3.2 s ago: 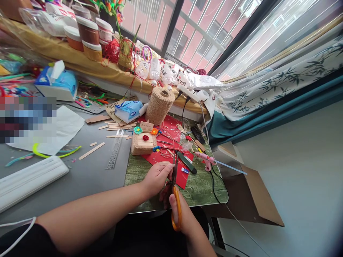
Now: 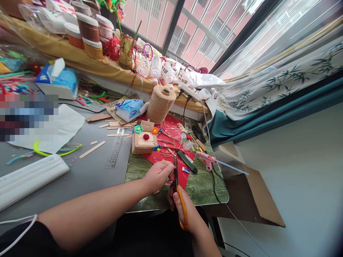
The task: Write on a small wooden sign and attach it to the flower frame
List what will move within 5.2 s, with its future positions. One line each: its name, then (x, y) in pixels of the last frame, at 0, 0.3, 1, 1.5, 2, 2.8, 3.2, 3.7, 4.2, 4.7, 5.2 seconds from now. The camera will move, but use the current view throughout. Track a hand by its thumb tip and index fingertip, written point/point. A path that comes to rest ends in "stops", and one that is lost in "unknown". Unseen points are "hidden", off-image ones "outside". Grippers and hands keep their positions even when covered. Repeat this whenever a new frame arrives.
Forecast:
orange-handled scissors: (177, 188) (178, 189) (178, 189) (177, 189) (178, 189) (178, 185) (197, 182) (197, 184) (197, 184) (199, 184) (185, 189)
small wooden stick piece: (174, 167) (175, 168) (175, 167) (175, 166) (175, 167) (175, 166) (181, 178) (183, 180) (182, 178) (183, 182) (177, 165)
left hand: (175, 165)/(170, 180) (175, 166)/(170, 181) (175, 165)/(171, 181) (175, 165)/(169, 179) (175, 165)/(169, 180) (176, 164)/(170, 178) (180, 174)/(173, 188) (185, 184)/(177, 193) (182, 175)/(177, 186) (184, 181)/(180, 191) (177, 168)/(173, 179)
right hand: (173, 193)/(167, 193) (175, 198)/(167, 193) (176, 200)/(167, 194) (173, 194)/(170, 200) (173, 193)/(169, 196) (173, 189)/(173, 195) (183, 182)/(183, 179) (184, 182)/(185, 184) (183, 183)/(184, 181) (187, 183)/(185, 184) (183, 192)/(174, 194)

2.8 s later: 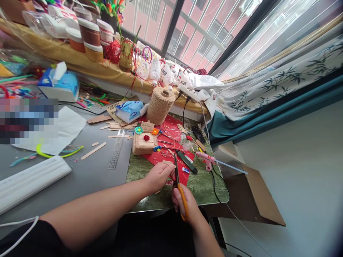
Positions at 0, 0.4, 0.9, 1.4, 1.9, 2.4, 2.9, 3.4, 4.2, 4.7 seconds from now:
orange-handled scissors: (178, 186) (197, 181) (197, 184) (196, 184) (199, 184) (185, 189) (177, 188) stops
small wooden stick piece: (175, 166) (181, 178) (183, 180) (182, 179) (183, 182) (177, 166) (178, 168) stops
left hand: (176, 165)/(171, 178) (180, 174)/(173, 188) (185, 184)/(178, 193) (182, 176)/(177, 186) (184, 181)/(180, 191) (177, 169)/(173, 179) (178, 171)/(169, 181) (177, 174)/(168, 183) (180, 172)/(169, 182) (179, 172)/(172, 185)
right hand: (173, 189)/(173, 195) (183, 182)/(183, 179) (184, 182)/(185, 184) (183, 183)/(184, 181) (187, 183)/(185, 184) (183, 191)/(175, 194) (171, 195)/(165, 185) (172, 196)/(165, 191) (176, 193)/(172, 197) (173, 198)/(167, 194)

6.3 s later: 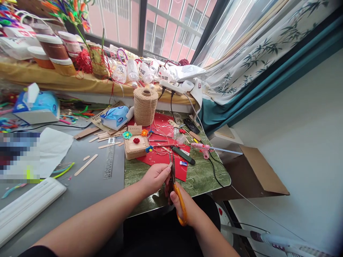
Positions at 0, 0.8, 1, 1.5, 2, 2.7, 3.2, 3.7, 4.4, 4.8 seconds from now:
orange-handled scissors: (174, 184) (175, 184) (174, 184) (201, 175) (197, 183) (192, 179) (191, 177) (181, 181) (182, 180) (173, 186)
small wooden stick piece: (170, 165) (171, 166) (171, 165) (176, 173) (178, 189) (173, 174) (174, 172) (168, 165) (164, 160) (163, 161)
left hand: (172, 168)/(168, 182) (174, 168)/(168, 183) (174, 167)/(168, 182) (178, 175)/(170, 187) (178, 190)/(163, 195) (178, 175)/(170, 179) (181, 177)/(174, 185) (169, 161)/(171, 168) (166, 159)/(166, 172) (166, 162)/(164, 175)
right hand: (170, 193)/(164, 189) (168, 187)/(169, 194) (168, 188)/(170, 194) (184, 175)/(183, 174) (181, 189)/(179, 191) (178, 181)/(177, 182) (177, 177)/(178, 181) (176, 185)/(169, 192) (172, 187)/(170, 187) (167, 191)/(166, 197)

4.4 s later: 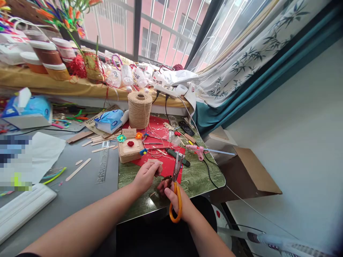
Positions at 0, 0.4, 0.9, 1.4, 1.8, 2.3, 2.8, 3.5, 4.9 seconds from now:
orange-handled scissors: (175, 182) (166, 188) stops
small wooden stick piece: (157, 162) (156, 164) (155, 164) (155, 164) (161, 167) stops
left hand: (159, 162)/(159, 174) (159, 164)/(157, 178) (158, 165)/(155, 179) (158, 165)/(155, 178) (162, 169)/(159, 181) (163, 169)/(159, 182) (162, 168)/(157, 181) stops
right hand: (165, 190)/(164, 189) (160, 194)/(159, 200) (160, 193)/(160, 202) (160, 192)/(161, 198) (159, 193)/(159, 196) (157, 199)/(156, 190) (158, 194)/(155, 189) (159, 190)/(156, 190) (161, 197)/(159, 199)

